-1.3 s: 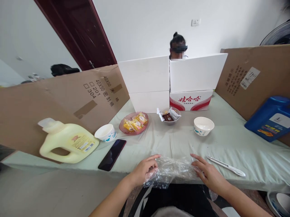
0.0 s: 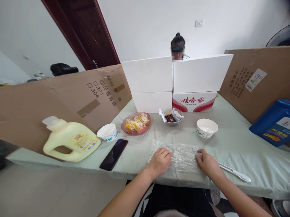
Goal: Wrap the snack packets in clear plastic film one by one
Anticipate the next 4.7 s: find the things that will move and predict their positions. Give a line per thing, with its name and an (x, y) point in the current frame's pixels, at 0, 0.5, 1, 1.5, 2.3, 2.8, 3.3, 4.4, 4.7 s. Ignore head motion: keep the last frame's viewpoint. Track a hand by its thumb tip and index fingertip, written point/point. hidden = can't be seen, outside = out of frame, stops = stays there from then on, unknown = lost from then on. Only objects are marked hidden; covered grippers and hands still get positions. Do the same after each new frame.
clear plastic film: (178, 157) (177, 157) (175, 160) (177, 159) (174, 156) (176, 157) (170, 155) (182, 155) (180, 153)
left hand: (170, 159)/(174, 156) (178, 170)/(178, 153) (154, 177)/(158, 168) (153, 153)/(155, 154) (153, 150)/(155, 146) (176, 170)/(175, 152) (161, 158)/(160, 146) (182, 181)/(180, 155) (182, 181)/(183, 160)
right hand: (197, 155)/(197, 153) (184, 162)/(183, 149) (202, 183)/(195, 172) (201, 158)/(200, 159) (194, 154)/(192, 151) (191, 152)/(190, 151) (179, 177)/(178, 155) (179, 144)/(176, 142) (180, 142)/(177, 139)

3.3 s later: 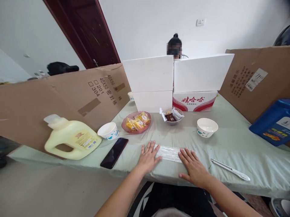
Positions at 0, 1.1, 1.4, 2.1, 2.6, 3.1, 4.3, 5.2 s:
clear plastic film: (170, 154) (181, 154) (180, 152) (181, 151) (183, 151) (185, 160) (186, 151) (199, 136)
left hand: (161, 157)/(160, 145) (182, 179)/(180, 154) (181, 179)/(183, 158) (179, 154)/(181, 153) (177, 149)/(180, 149) (182, 155)/(185, 151) (180, 152)/(181, 152) (176, 148)/(178, 148)
right hand: (179, 175)/(178, 153) (179, 143)/(176, 141) (180, 141)/(177, 138) (180, 140)/(178, 138) (185, 142)/(184, 139) (188, 177)/(181, 175) (192, 142)/(188, 140) (198, 130)/(199, 128)

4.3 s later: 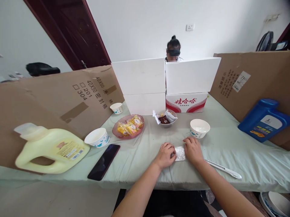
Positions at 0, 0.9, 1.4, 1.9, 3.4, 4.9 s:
clear plastic film: (180, 154) (192, 137) (199, 129) stops
clear plastic film: hidden hidden hidden (130, 125) (170, 161) (177, 169)
yellow snack packet: hidden hidden hidden (131, 124) (170, 160) (167, 125)
left hand: (175, 156)/(176, 155) (170, 152)/(173, 152) (167, 149)/(169, 146) (133, 125)/(129, 122) (157, 155)/(158, 155) (165, 128)/(162, 125)
right hand: (186, 144)/(183, 142) (191, 131)/(193, 130) (199, 141)/(199, 141) (218, 169)/(217, 162) (182, 162)/(181, 159) (187, 171)/(188, 156)

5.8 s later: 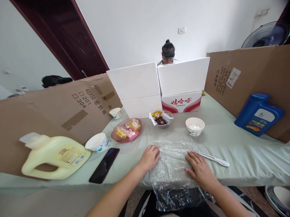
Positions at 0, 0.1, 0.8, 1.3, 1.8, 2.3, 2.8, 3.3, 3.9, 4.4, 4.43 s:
clear plastic film: (174, 172) (173, 172) (176, 177) (170, 178) (167, 170) (164, 166) (165, 165) (163, 162) (162, 166) (165, 162) (166, 162)
left hand: (159, 156)/(161, 153) (153, 158)/(156, 155) (155, 181)/(159, 181) (147, 182)/(151, 182) (141, 163)/(141, 160) (139, 163)/(137, 154) (169, 177)/(170, 158) (163, 178)/(161, 157) (142, 186)/(146, 174) (140, 163)/(141, 163) (140, 161)/(142, 162)
right hand: (185, 167)/(185, 156) (192, 166)/(189, 155) (204, 172)/(199, 167) (198, 186)/(193, 186) (188, 163)/(186, 158) (186, 161)/(187, 155) (185, 158)/(189, 163) (166, 173)/(166, 154) (182, 186)/(174, 167) (189, 162)/(189, 164) (188, 161)/(189, 163)

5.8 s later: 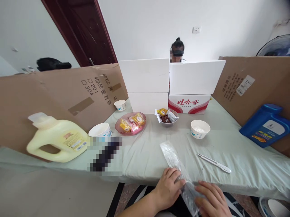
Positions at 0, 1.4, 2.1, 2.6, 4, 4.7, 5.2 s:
clear plastic film: (181, 178) (177, 160) (175, 162) (176, 159) (176, 159) (174, 159) (177, 162)
left hand: (182, 190)/(187, 182) (173, 174)/(177, 167) (172, 154)/(174, 155) (170, 153)/(176, 154) (172, 154)/(176, 150) (168, 153)/(172, 154) (174, 159)/(175, 160)
right hand: (201, 200)/(196, 201) (175, 146)/(175, 148) (175, 147)/(176, 149) (174, 188)/(171, 171) (179, 155)/(177, 153) (177, 164)/(172, 157) (178, 172)/(174, 163)

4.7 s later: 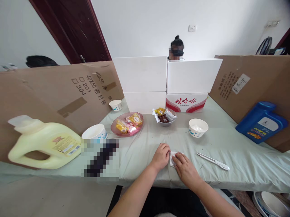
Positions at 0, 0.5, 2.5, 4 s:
clear plastic film: (174, 159) (177, 163) (199, 129) (199, 129)
yellow snack packet in clear film: (135, 119) (135, 119) (135, 119) (171, 158)
white utility knife: (213, 161) (213, 161) (213, 161) (190, 153)
left hand: (167, 153)/(171, 154) (174, 159)/(175, 160) (151, 148)/(157, 143) (165, 164)/(169, 160)
right hand: (176, 164)/(172, 157) (178, 173)/(173, 163) (206, 169)/(203, 160) (179, 156)/(173, 155)

